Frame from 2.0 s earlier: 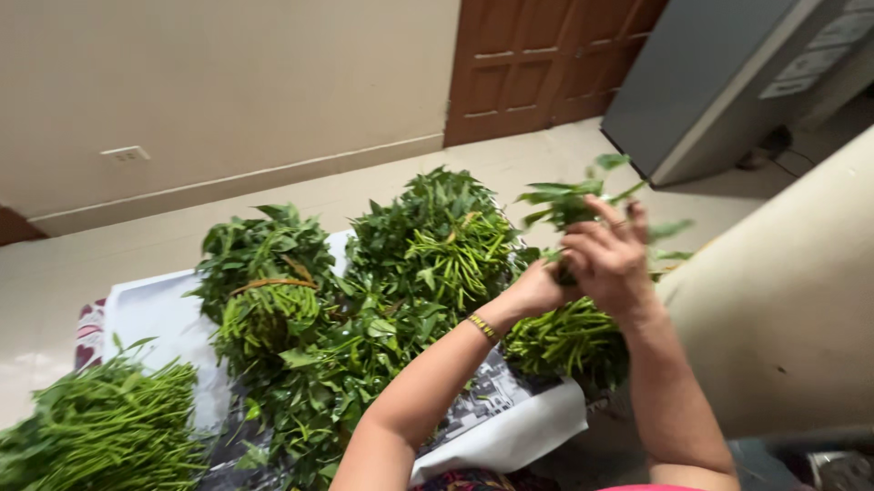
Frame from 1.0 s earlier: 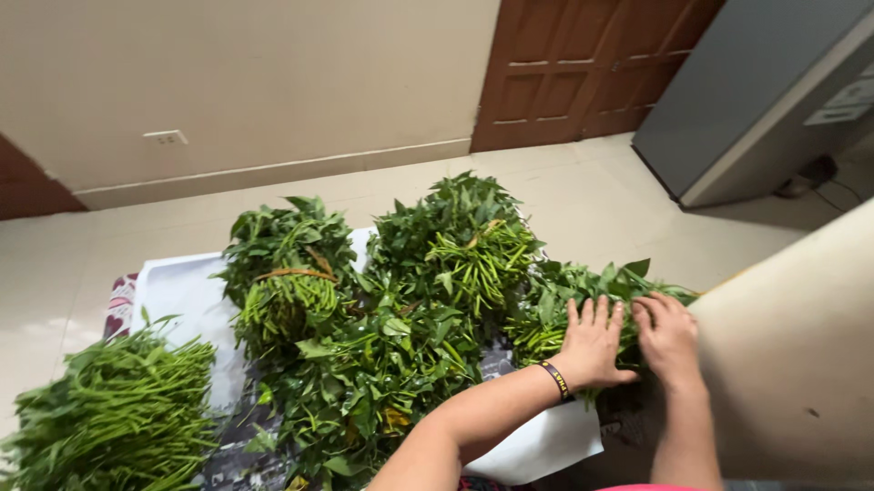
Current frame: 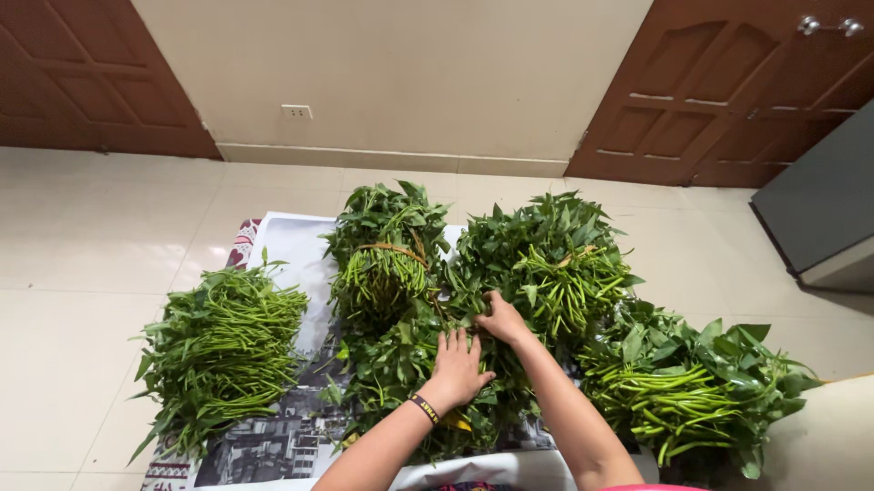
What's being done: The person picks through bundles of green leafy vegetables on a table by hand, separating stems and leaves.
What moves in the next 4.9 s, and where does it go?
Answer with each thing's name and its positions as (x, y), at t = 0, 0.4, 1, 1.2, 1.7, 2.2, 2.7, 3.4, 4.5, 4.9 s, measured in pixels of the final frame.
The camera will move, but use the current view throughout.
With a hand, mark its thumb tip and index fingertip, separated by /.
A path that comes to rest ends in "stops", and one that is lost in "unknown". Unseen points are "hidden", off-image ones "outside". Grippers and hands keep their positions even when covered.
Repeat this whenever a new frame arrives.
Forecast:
bunch of leafy green sprigs: (468, 303) (429, 320) (435, 303) (443, 284) (430, 274) (402, 267) (405, 262) (410, 268) (414, 254) (371, 247)
left hand: (492, 375)/(474, 333) (484, 382)/(474, 361) (492, 385)/(496, 354) (462, 319)/(461, 318) (439, 287)/(443, 287) (405, 275)/(413, 272) (408, 276)/(415, 276) (418, 287)/(414, 286) (428, 271)/(425, 271) (384, 260)/(383, 262)
right hand: (473, 317)/(484, 296) (434, 331)/(433, 327) (447, 319)/(446, 314) (469, 301)/(464, 300) (462, 300)/(462, 301) (451, 335)/(450, 328) (423, 343)/(426, 349) (466, 312)/(484, 305) (471, 332)/(474, 310) (483, 330)/(475, 313)

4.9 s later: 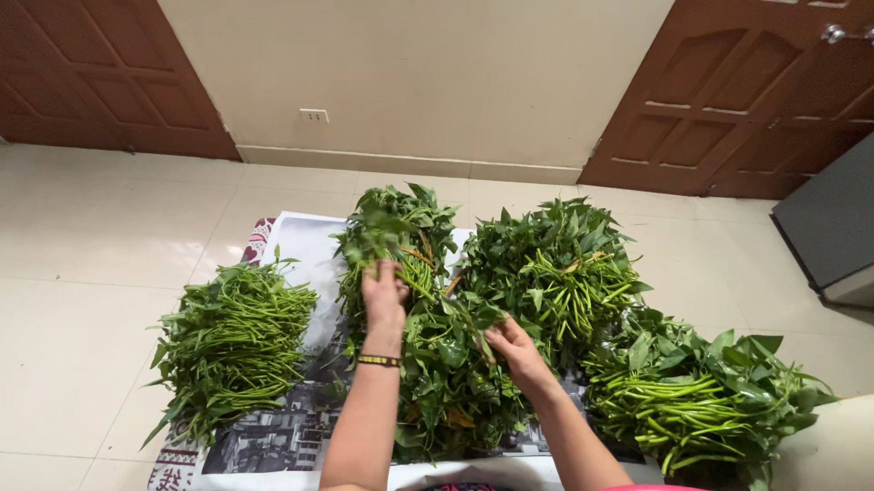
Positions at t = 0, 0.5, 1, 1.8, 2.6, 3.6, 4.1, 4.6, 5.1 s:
bunch of leafy green sprigs: (378, 248) (399, 251) (456, 274) (432, 265) (418, 263) (408, 261) (408, 257) (400, 262) (460, 255)
clump of loose leafy greens: hidden (485, 305) (485, 305) (485, 305) (490, 299) (495, 263) stops
left hand: (391, 261)/(390, 263) (401, 267)/(402, 264) (463, 294)/(462, 291) (439, 278)/(443, 280) (428, 276)/(433, 280) (423, 277)/(432, 276) (430, 283)/(430, 278) (429, 281)/(438, 276) (487, 284)/(488, 278)
right hand: (487, 333)/(480, 315) (527, 312)/(510, 315) (520, 308)/(520, 292) (528, 319)/(524, 310) (488, 298)/(511, 280) (520, 280)/(539, 254) (483, 303)/(501, 305) (478, 300)/(487, 299) (493, 297)/(500, 280)

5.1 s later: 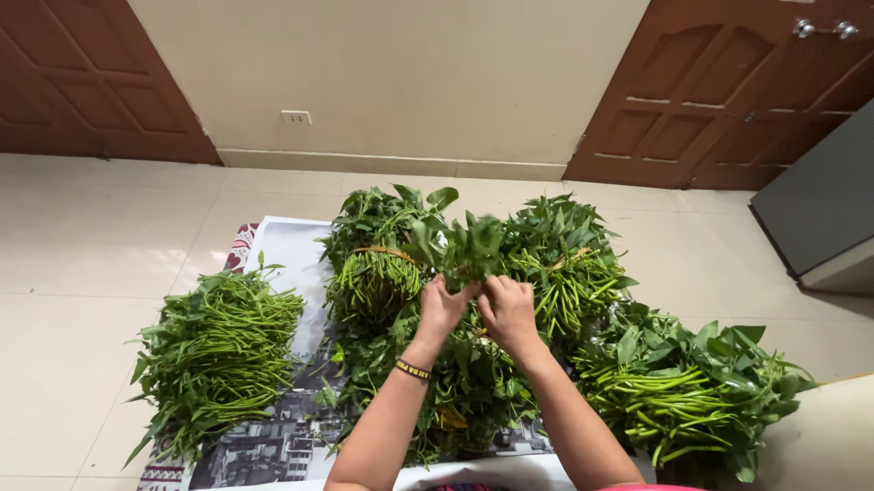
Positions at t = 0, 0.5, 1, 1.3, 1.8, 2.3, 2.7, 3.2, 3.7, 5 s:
bunch of leafy green sprigs: (448, 254) (427, 254) (450, 259) (444, 262) (424, 250) (431, 251) (449, 250) (363, 248) (427, 256) (397, 251)
left hand: (476, 282)/(477, 276) (455, 277)/(450, 282) (463, 287)/(459, 288) (459, 290)/(453, 291) (430, 275)/(435, 283) (433, 277)/(440, 284) (459, 277)/(460, 281) (385, 265)/(393, 267) (452, 282)/(452, 285) (422, 270)/(431, 276)
right hand: (483, 295)/(489, 278) (484, 291)/(474, 294) (473, 296)/(468, 302) (473, 290)/(475, 291) (474, 324)/(474, 313) (468, 298)/(470, 299) (464, 284)/(459, 280) (439, 308)/(450, 305) (456, 304)/(462, 302) (473, 300)/(478, 305)

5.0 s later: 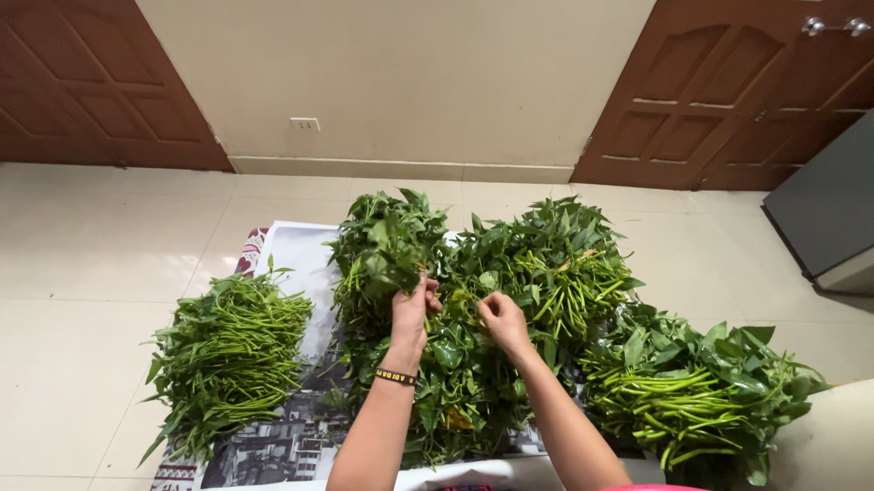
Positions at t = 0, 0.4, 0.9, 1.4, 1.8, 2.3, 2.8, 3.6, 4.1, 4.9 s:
bunch of leafy green sprigs: (402, 256) (444, 264) (403, 252) (457, 259) (405, 253) (381, 262) (387, 261) (402, 256) (417, 255) (446, 253)
left hand: (426, 276)/(435, 282) (459, 288)/(463, 286) (429, 274)/(433, 275) (467, 283)/(473, 283) (426, 267)/(435, 272) (403, 270)/(415, 277) (407, 269)/(419, 274) (428, 278)/(428, 276) (439, 279)/(438, 272) (462, 280)/(466, 272)
right hand: (477, 305)/(482, 310) (468, 313)/(475, 313) (513, 292)/(521, 292) (477, 295)/(479, 290) (455, 335)/(460, 334) (484, 310)/(500, 297) (520, 294)/(527, 267) (478, 289)/(484, 284) (453, 300)/(451, 280) (475, 279)/(469, 273)

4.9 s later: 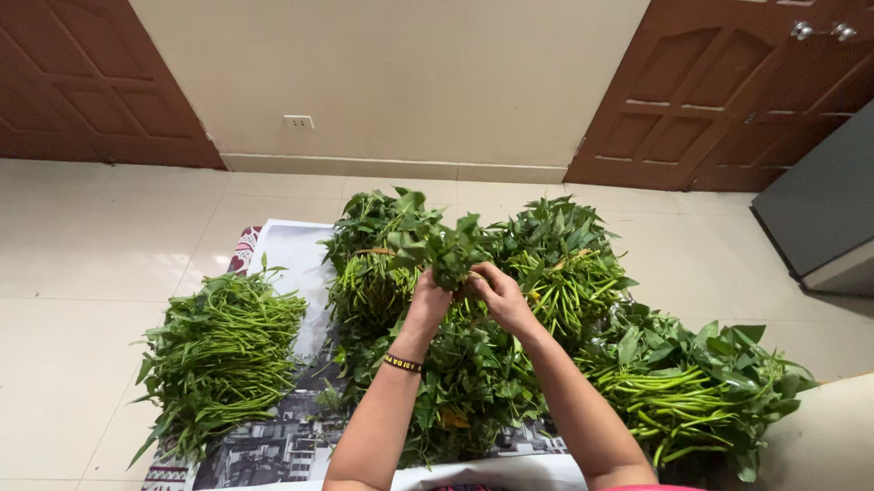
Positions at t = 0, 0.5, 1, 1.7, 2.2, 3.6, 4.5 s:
bunch of leafy green sprigs: (442, 251) (387, 245) (400, 250) (449, 258) (451, 262) (452, 267) (410, 255)
left hand: (458, 278)/(463, 270) (411, 256)/(418, 262) (429, 267)/(427, 267) (467, 281)/(469, 278) (468, 288)/(471, 283) (464, 288)/(468, 284) (439, 268)/(438, 267)
right hand: (472, 277)/(465, 271) (458, 340)/(466, 332) (475, 292)/(483, 292) (478, 292)/(468, 298) (488, 279)/(484, 278) (478, 278)/(481, 279) (473, 314)/(474, 310)

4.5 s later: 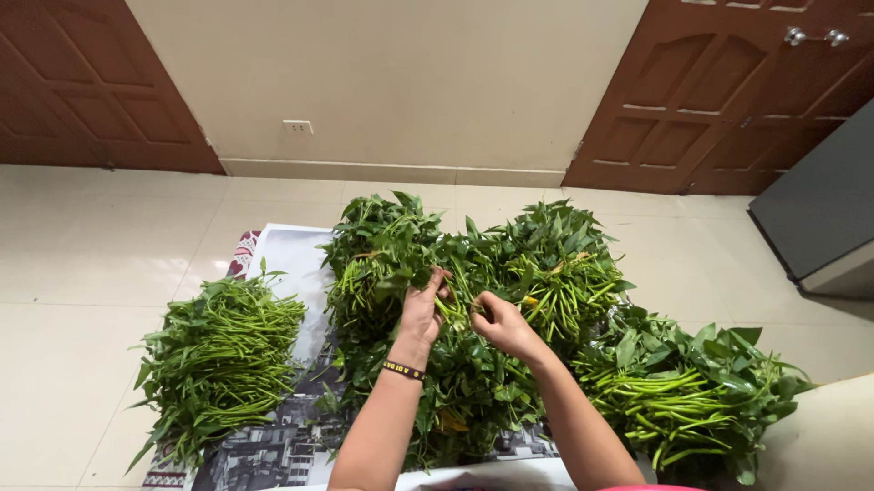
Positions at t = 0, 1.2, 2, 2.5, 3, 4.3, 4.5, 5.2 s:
bunch of leafy green sprigs: (410, 259) (423, 257) (396, 266) (400, 266) (381, 263) (359, 257) (372, 258) (440, 256)
left hand: (438, 272)/(438, 270) (452, 276)/(455, 275) (421, 270)/(428, 283) (431, 272)/(439, 284) (412, 265)/(423, 277) (391, 256)/(399, 249) (411, 259)/(421, 254) (461, 277)/(465, 277)
right hand: (472, 317)/(473, 313) (462, 292)/(464, 291) (456, 304)/(458, 297) (452, 300)/(450, 292) (483, 301)/(483, 310) (474, 303)/(469, 295) (472, 307)/(479, 302) (473, 309)/(480, 311)

